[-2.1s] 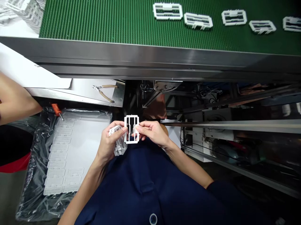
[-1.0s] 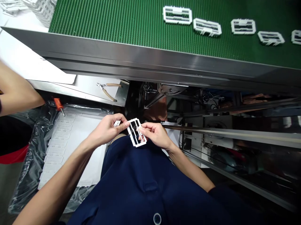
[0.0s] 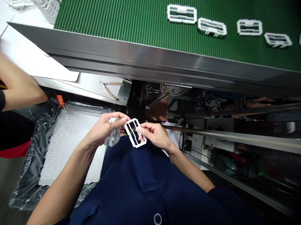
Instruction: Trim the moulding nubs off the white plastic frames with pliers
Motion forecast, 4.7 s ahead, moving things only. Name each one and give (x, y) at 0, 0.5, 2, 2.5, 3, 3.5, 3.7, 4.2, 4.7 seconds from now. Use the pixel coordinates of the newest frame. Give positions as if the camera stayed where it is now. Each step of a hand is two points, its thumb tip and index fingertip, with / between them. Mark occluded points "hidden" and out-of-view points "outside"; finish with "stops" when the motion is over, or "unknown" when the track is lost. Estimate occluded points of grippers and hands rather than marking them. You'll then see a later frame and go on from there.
tan-handled cutting pliers: (110, 88) (110, 88) (103, 90) (107, 112) (133, 127) (136, 127) (135, 127) (142, 112) (145, 114)
white plastic frame: (135, 133) (136, 136) (109, 157) (114, 153) (127, 149) (132, 150) (133, 151) (132, 147) (127, 144)
stack of white plastic frames: (112, 133) (117, 124) (92, 150) (97, 145) (111, 139) (117, 138) (118, 139) (119, 147) (119, 148)
left hand: (130, 120)/(129, 122) (131, 125)/(128, 129) (104, 142)/(107, 147) (109, 138)/(111, 142) (125, 133)/(123, 140) (130, 133)/(129, 140) (131, 134)/(130, 140) (135, 136)/(133, 134) (129, 133)/(132, 129)
right hand: (138, 129)/(136, 132) (137, 132)/(136, 136) (112, 100)/(115, 83) (127, 111)/(124, 111) (150, 136)/(145, 127) (152, 132)/(152, 126) (152, 131)/(151, 125) (147, 124)/(151, 121) (145, 124)/(148, 123)

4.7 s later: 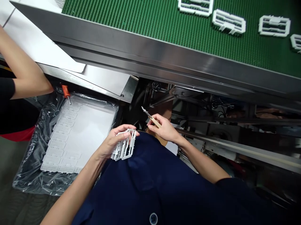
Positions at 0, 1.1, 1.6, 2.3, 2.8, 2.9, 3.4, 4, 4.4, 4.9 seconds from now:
tan-handled cutting pliers: (151, 117) (148, 132) (140, 125) (136, 132) (136, 133) (136, 133) (138, 133) (154, 116) (152, 121) (146, 125)
white plastic frame: (128, 144) (124, 148) (126, 147) (126, 146) (128, 145) (129, 145) (129, 143) (127, 141) (123, 132) (122, 132)
stack of white plastic frames: (119, 148) (116, 153) (118, 154) (118, 156) (120, 155) (121, 155) (122, 154) (121, 152) (119, 143) (118, 143)
left hand: (131, 133)/(134, 129) (122, 135)/(133, 132) (129, 129)/(139, 134) (132, 130)/(139, 134) (136, 129)/(143, 136) (137, 129)/(142, 136) (136, 131)/(142, 134) (131, 127)/(141, 131) (122, 118)/(133, 120) (120, 118)/(131, 119)
right hand: (148, 126)/(151, 124) (153, 133)/(153, 130) (144, 132)/(142, 132) (144, 134)/(143, 135) (143, 137)/(144, 135) (143, 138)/(144, 135) (142, 136)/(144, 132) (154, 123)/(151, 120) (147, 130)/(148, 129) (137, 134)/(142, 134)

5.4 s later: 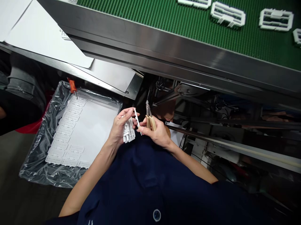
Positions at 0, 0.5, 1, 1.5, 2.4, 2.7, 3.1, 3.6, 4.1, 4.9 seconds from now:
tan-handled cutting pliers: (150, 117) (156, 116) (156, 115) (157, 115) (149, 117) (144, 117) outside hidden (156, 105) (152, 110)
white plastic frame: (138, 121) (146, 117) (146, 118) (146, 118) (135, 116) (136, 119) hidden hidden hidden hidden
stack of white plastic frames: (128, 131) (126, 129) (126, 129) (126, 129) (130, 128) (132, 122) (128, 125) (120, 130) (118, 131) (117, 128)
white plastic frame: (194, 2) (194, 2) (194, 2) (194, 2) (194, 2) (194, 2) (194, 2) outside (140, 121) (141, 126)
right hand: (139, 129)/(145, 124) (153, 116)/(149, 119) (153, 116)/(149, 119) (153, 116)/(148, 119) (140, 124)/(142, 121) (139, 124)/(146, 121) outside outside (146, 115)/(149, 116) (144, 122)/(148, 118)

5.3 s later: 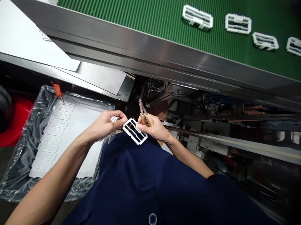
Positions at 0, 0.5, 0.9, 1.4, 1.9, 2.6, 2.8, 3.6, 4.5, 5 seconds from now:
tan-handled cutting pliers: (143, 114) (140, 128) (138, 130) (148, 134) (148, 133) (150, 124) (153, 122) (152, 119) (149, 126) (151, 118)
stack of white plastic frames: (114, 121) (114, 136) (116, 139) (119, 138) (123, 137) (124, 133) (123, 140) (122, 140) (120, 146) (119, 143)
white plastic frame: (135, 131) (131, 143) (132, 146) (133, 148) (135, 149) (138, 141) (138, 137) (126, 133) (127, 140) (125, 135)
left hand: (130, 120)/(126, 124) (129, 134)/(130, 138) (129, 137)/(129, 140) (131, 136)/(130, 140) (135, 135)/(133, 140) (135, 129)/(137, 117) (135, 130)/(140, 123) (120, 123)/(134, 120) (123, 130)/(137, 134) (120, 123)/(134, 122)
right hand: (137, 127)/(140, 123) (134, 141)/(134, 136) (134, 141)/(134, 138) (157, 138)/(151, 130) (158, 132)/(158, 131) (140, 137)/(144, 133) (142, 132)/(147, 130) (146, 125)/(148, 121) (156, 128)/(153, 126) (149, 124)/(153, 126)

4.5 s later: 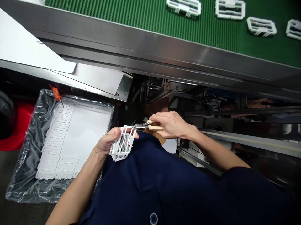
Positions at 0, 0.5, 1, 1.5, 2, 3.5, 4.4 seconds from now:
tan-handled cutting pliers: (148, 126) (150, 117) (148, 117) (140, 117) (145, 116) (145, 117) (127, 107)
stack of white plastic frames: (119, 148) (118, 143) (118, 139) (120, 141) (124, 136) (126, 129) (114, 114)
white plastic frame: (126, 141) (124, 135) (121, 131) (125, 131) (129, 127) (128, 127) (110, 112)
left hand: (120, 131)/(136, 134) (117, 124)/(133, 122) (114, 119)/(128, 116) (117, 120)/(131, 119) (124, 117)/(131, 115) (119, 111)/(126, 113) (99, 101)/(105, 103)
right hand: (155, 127)/(152, 125) (147, 123)/(152, 126) (143, 127)/(147, 128) (132, 127)/(139, 122) (135, 126)/(141, 122) (136, 124)/(140, 126) (110, 113)/(119, 112)

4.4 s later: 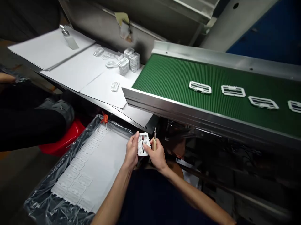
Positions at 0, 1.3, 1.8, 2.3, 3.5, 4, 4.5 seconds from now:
tan-handled cutting pliers: (155, 141) (142, 116) (144, 116) (144, 116) hidden hidden hidden
stack of white plastic frames: (143, 144) (105, 77) (105, 77) (105, 77) hidden hidden hidden
left hand: (140, 134)/(142, 135) (91, 83)/(94, 85) (108, 131)/(103, 127) (104, 132)/(103, 128) unknown
right hand: (145, 145)/(151, 145) (136, 116)/(137, 112) (113, 133)/(113, 133) (108, 127)/(109, 128) unknown

